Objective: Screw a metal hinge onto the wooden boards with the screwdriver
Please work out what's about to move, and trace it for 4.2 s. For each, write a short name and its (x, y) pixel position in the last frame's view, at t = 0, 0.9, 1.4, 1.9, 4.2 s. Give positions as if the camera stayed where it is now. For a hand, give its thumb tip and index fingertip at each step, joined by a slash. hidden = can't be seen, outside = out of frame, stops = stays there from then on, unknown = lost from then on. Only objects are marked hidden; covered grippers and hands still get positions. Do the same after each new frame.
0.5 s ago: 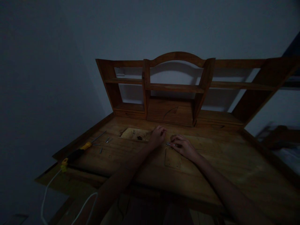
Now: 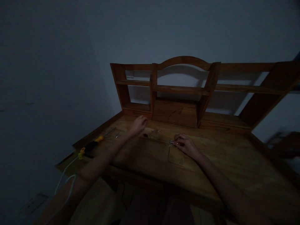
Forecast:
yellow and black screwdriver: (97, 141) (97, 141) (97, 141) (97, 141) (176, 100)
left hand: (146, 123)/(148, 122) (131, 128)/(128, 127) (170, 139)/(172, 137) (170, 139)/(172, 137) (174, 147)/(176, 142)
right hand: (175, 144)/(174, 145) (175, 144)/(174, 145) (175, 144)/(174, 145) (175, 144)/(174, 146) (169, 95)/(175, 90)

